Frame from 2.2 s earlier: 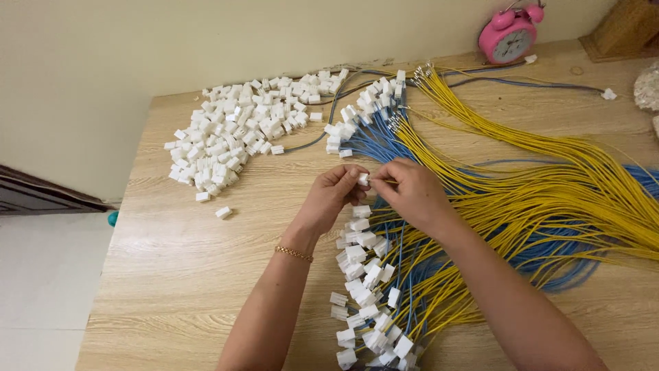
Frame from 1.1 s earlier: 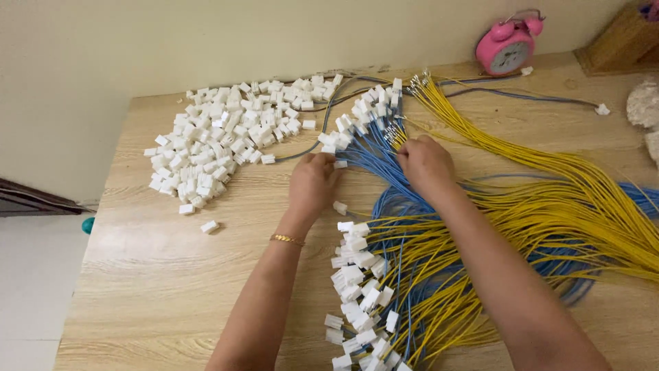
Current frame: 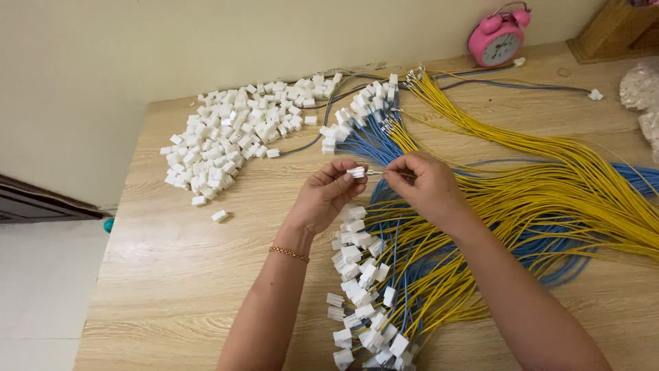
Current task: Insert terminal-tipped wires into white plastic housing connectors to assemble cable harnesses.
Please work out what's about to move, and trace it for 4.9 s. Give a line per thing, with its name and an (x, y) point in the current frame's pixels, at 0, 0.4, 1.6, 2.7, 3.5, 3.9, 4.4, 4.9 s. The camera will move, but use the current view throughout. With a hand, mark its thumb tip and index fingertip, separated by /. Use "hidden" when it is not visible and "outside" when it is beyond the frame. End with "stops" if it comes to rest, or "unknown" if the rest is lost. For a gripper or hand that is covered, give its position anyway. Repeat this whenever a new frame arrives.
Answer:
white connector with blue wire: (356, 172) (361, 174) (368, 178) hidden hidden hidden hidden hidden
white connector with blue wire: hidden hidden hidden (322, 151) (342, 172) (351, 169) (347, 170) (351, 175)
yellow terminal-tipped wire: hidden hidden hidden (409, 116) (367, 165) (370, 164) (366, 175) (367, 178)
left hand: (347, 174)/(353, 164) (350, 173)/(358, 165) (358, 175)/(367, 168) (325, 159)/(315, 143) (335, 172)/(341, 165) (343, 174)/(347, 163) (338, 171)/(340, 160) (346, 174)/(349, 164)
right hand: (387, 175)/(391, 173) (386, 178)/(392, 173) (382, 183)/(388, 181) (409, 124)/(415, 127) (372, 169)/(376, 168) (376, 166)/(379, 165) (371, 176)/(377, 176) (370, 182)/(378, 180)

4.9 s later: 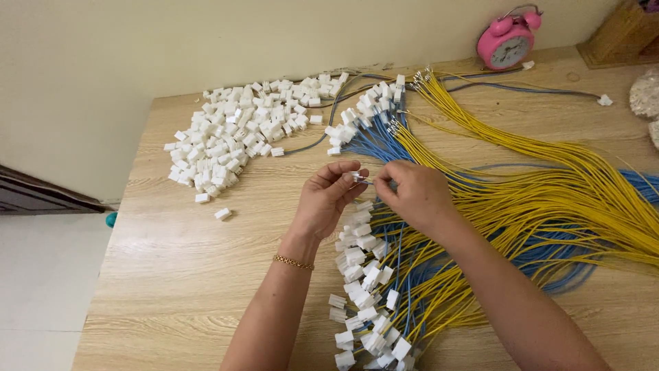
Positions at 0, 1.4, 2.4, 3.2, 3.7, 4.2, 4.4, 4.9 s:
white connector with blue wire: (355, 176) (358, 198) hidden hidden hidden hidden hidden hidden
yellow terminal-tipped wire: (372, 180) (376, 199) hidden hidden hidden hidden hidden hidden
white connector with blue wire: hidden hidden (339, 151) (365, 164) (368, 167) (367, 164) (362, 165) (365, 170)
yellow terminal-tipped wire: hidden hidden (400, 124) (388, 168) (390, 169) (389, 161) (385, 165) (385, 174)
left hand: (350, 176)/(354, 166) (361, 196)/(367, 193) (341, 156)/(343, 150) (353, 164)/(367, 157) (354, 161)/(371, 159) (355, 167)/(363, 158) (352, 167)/(358, 155) (359, 172)/(367, 160)
right hand: (375, 184)/(383, 182) (379, 187)/(387, 187) (406, 129)/(407, 125) (394, 174)/(399, 169) (393, 176)/(399, 171) (395, 165)/(399, 163) (391, 170)/(396, 167) (387, 178)/(395, 176)

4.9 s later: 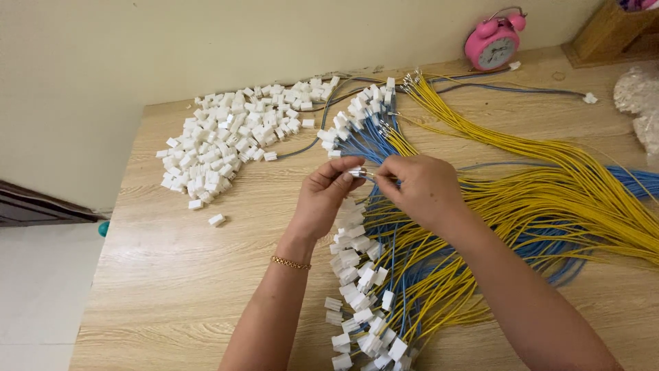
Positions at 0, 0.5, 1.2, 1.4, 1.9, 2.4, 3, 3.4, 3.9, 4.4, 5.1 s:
white connector with blue wire: (356, 172) (359, 176) (348, 201) hidden hidden hidden hidden hidden hidden hidden hidden
yellow terminal-tipped wire: (375, 175) (372, 175) (369, 199) hidden hidden hidden hidden hidden hidden hidden hidden
white connector with blue wire: (335, 154) (335, 154) (335, 154) (335, 154) (335, 154) (334, 151) (339, 153) (350, 165) (358, 172) (356, 174) (364, 189)
yellow terminal-tipped wire: hidden hidden hidden hidden hidden (407, 115) (377, 154) (385, 160) (382, 168) (379, 173) (378, 183)
left hand: (350, 174)/(358, 162) (353, 178)/(361, 167) (345, 207)/(355, 195) (345, 210)/(351, 200) (331, 153)/(323, 137) (331, 154)/(325, 142) (338, 156)/(334, 149) (348, 169)/(354, 160) (344, 172)/(350, 166) (344, 173)/(352, 163) (362, 188)/(364, 187)
right hand: (377, 179)/(385, 177) (375, 179)/(380, 177) (402, 133)/(407, 133) (408, 125)/(415, 121) (398, 129)/(408, 128) (408, 122)/(413, 121) (379, 160)/(380, 159) (388, 163)/(391, 162) (382, 173)/(389, 172) (380, 180)/(385, 174) (378, 188)/(382, 184)

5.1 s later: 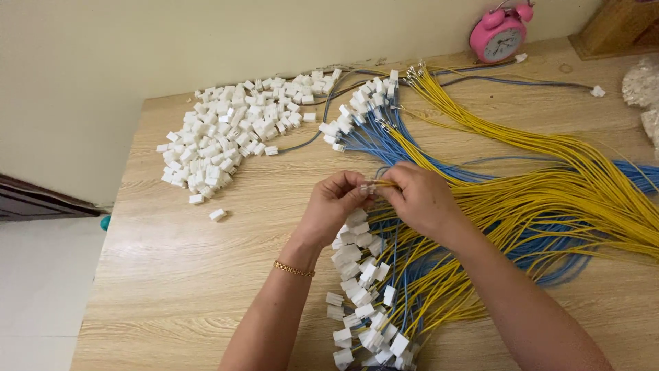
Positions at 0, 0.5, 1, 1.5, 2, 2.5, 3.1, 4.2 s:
white connector with blue wire: (339, 147) (339, 147) (335, 148) (351, 164) (362, 173) (370, 185) (358, 174) hidden
yellow terminal-tipped wire: hidden (379, 155) (385, 158) (385, 155) (388, 171) (387, 185) hidden hidden
white connector with blue wire: hidden hidden hidden hidden hidden hidden (319, 132) (355, 164)
left hand: (365, 189)/(367, 187) (338, 191)/(343, 187) (330, 155)/(336, 143) (350, 167)/(359, 156) (355, 171)/(367, 162) (366, 182)/(373, 177) (323, 136)/(319, 120) (351, 165)/(354, 156)
right hand: (381, 189)/(385, 185) (382, 158)/(383, 156) (384, 164)/(388, 162) (386, 160)/(390, 159) (387, 178)/(393, 170) (380, 189)/(388, 184) (375, 168)/(372, 171) (387, 171)/(393, 167)

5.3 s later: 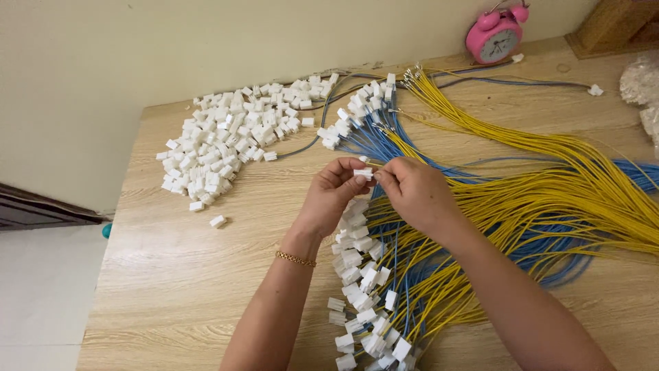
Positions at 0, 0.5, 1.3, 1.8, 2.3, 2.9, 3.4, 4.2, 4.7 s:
white connector with blue wire: hidden hidden hidden hidden (327, 138) (330, 153) (355, 167) (362, 172) (355, 198)
yellow terminal-tipped wire: hidden hidden hidden (385, 128) (372, 163) (375, 147) (378, 164) (371, 170) hidden
left hand: (362, 177)/(363, 167) (359, 179)/(361, 169) (366, 160)/(375, 148) (356, 171)/(368, 151) (327, 146)/(326, 133) (333, 154)/(335, 147) (344, 166)/(353, 159) (355, 169)/(362, 164) (342, 175)/(347, 176)
right hand: (378, 175)/(388, 176) (377, 179)/(385, 179) (400, 142)/(409, 142) (390, 134)/(391, 131) (373, 164)/(375, 165) (381, 151)/(382, 148) (383, 167)/(387, 164) (371, 172)/(379, 173) (397, 146)/(399, 144)

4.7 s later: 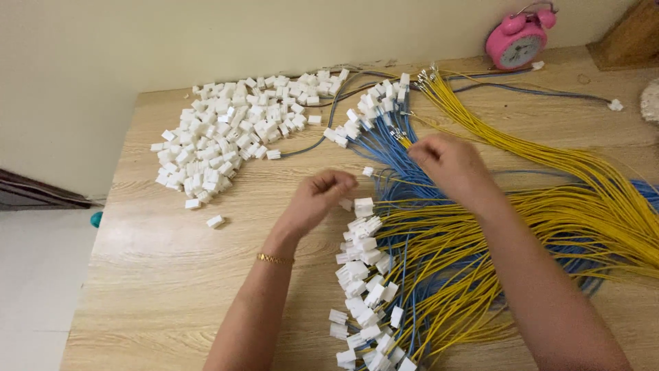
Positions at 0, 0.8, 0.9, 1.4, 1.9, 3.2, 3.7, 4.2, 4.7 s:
white connector with blue wire: hidden hidden (335, 135) (351, 162) (366, 168) (375, 179) (368, 195) stops
yellow terminal-tipped wire: hidden (411, 135) (412, 132) (391, 162) (390, 172) (387, 179) (392, 193) stops
white connector with blue wire: hidden hidden hidden (326, 149) (326, 149) (326, 149) (326, 149) (332, 141) (338, 132)
yellow terminal-tipped wire: hidden hidden hidden hidden hidden hidden hidden (411, 138) (424, 127)
left hand: (348, 184)/(354, 185) (337, 151)/(340, 144) (337, 152)/(342, 144) (350, 165)/(357, 154) (360, 167)/(370, 161) (373, 177)/(378, 171) (332, 169)/(330, 164) (342, 143)/(335, 124) (343, 139)/(339, 123)
right hand: (409, 157)/(411, 154) (415, 139)/(423, 140) (414, 139)/(415, 138) (395, 169)/(398, 168) (397, 179)/(404, 175) (390, 180)/(395, 180) (418, 151)/(425, 148) (411, 144)/(420, 144) (415, 140)/(416, 143)

